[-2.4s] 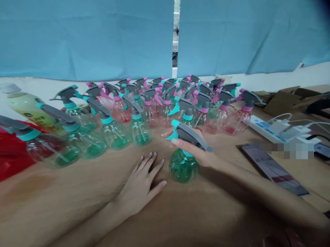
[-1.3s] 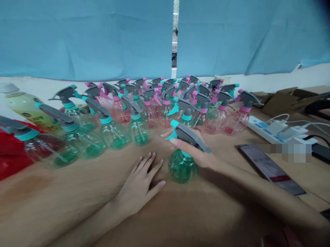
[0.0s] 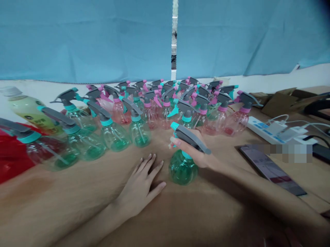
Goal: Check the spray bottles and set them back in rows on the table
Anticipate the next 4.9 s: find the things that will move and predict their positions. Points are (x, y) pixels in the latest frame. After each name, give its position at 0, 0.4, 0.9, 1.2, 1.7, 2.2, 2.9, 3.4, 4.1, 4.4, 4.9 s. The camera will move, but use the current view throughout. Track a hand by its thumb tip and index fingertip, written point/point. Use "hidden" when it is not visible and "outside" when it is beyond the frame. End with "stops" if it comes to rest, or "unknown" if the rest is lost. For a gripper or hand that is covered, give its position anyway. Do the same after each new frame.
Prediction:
green spray bottle with teal and grey trigger: (184, 158) (184, 160) (183, 164) (178, 162) (160, 134) (159, 127) stops
green spray bottle with teal and grey trigger: (186, 122) (186, 122) (186, 122) (186, 122) (186, 122) (186, 122) (186, 122) (182, 129) (182, 173) (185, 172) (186, 168)
left hand: (165, 185)/(163, 163) (164, 185)/(162, 163) (164, 185)/(161, 163) (164, 184)/(161, 164) (158, 180)/(156, 167) (156, 179)/(156, 166) (157, 178)/(155, 165) (156, 177)/(155, 165) (182, 189)/(172, 163) (184, 191)/(174, 164) (170, 189)/(164, 161)
right hand: (173, 142)/(173, 146) (173, 146)/(167, 140) (177, 172)/(178, 137) (179, 166)/(185, 146) (159, 136)/(165, 123) (159, 130)/(166, 116) (179, 125)/(187, 126) (177, 130)/(188, 120) (172, 174)/(182, 151) (172, 160)/(167, 138) (171, 146)/(166, 139)

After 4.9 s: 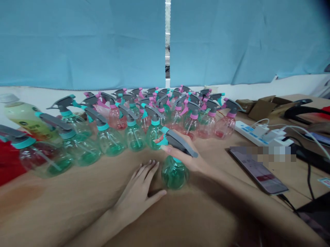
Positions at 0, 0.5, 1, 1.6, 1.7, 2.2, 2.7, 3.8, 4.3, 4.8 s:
green spray bottle with teal and grey trigger: (175, 165) (164, 158) (164, 159) (164, 160) (163, 161) (161, 163) (162, 163) (165, 163) stops
right hand: (164, 148)/(159, 142) (160, 143)/(158, 140) (159, 142)/(159, 145) (158, 147)/(153, 141) (158, 148)/(153, 141) (159, 148)/(155, 141) (158, 148)/(157, 145) (160, 148)/(158, 142) (160, 148)/(158, 144) (162, 148)/(159, 145)

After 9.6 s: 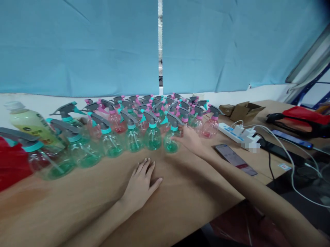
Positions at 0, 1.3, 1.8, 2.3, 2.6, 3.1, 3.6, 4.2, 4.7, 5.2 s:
green spray bottle with teal and grey trigger: (173, 136) (170, 128) stops
pink spray bottle with pink and grey trigger: (184, 123) (184, 123) (184, 123) (184, 123) (184, 123) (184, 126) (190, 149) (184, 166) (184, 156) (192, 148)
left hand: (160, 178)/(155, 164) (180, 166)/(182, 175) (209, 176)/(212, 174) (193, 163)/(199, 163) (179, 169)/(184, 170) (177, 169)/(182, 171) (191, 168)/(182, 145) (189, 185)/(180, 156) (172, 183)/(168, 158) (170, 180)/(167, 160)
right hand: (173, 137)/(177, 130) (139, 245)/(148, 224) unknown

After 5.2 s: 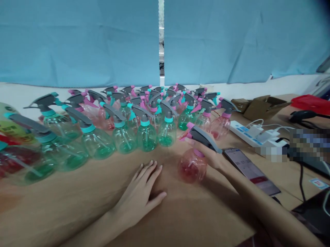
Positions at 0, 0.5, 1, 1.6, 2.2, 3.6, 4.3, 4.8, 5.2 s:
pink spray bottle with pink and grey trigger: (194, 158) (199, 158) (200, 160) (198, 160) (199, 159) (202, 161) (200, 160) (200, 161) (203, 162)
right hand: (187, 139)/(185, 141) (192, 142)/(190, 143) (195, 141)/(193, 143) (194, 141)/(188, 135) (193, 139)/(188, 138) (197, 141)/(190, 140) (196, 141)/(190, 130) (195, 143)/(188, 138) (198, 142)/(194, 146)

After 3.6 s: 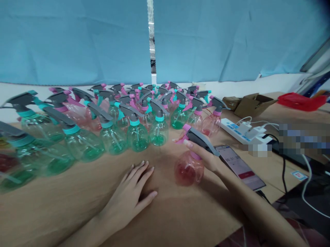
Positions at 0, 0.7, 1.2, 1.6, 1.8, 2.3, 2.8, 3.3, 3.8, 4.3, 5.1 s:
right hand: (185, 142)/(179, 140) (184, 142)/(179, 130) (183, 143)/(177, 139) (187, 142)/(183, 146) (185, 142)/(180, 143) (183, 141)/(177, 128) (183, 143)/(178, 131) (186, 142)/(181, 141) (186, 143)/(179, 137) (185, 145)/(178, 131) (184, 145)/(177, 135)

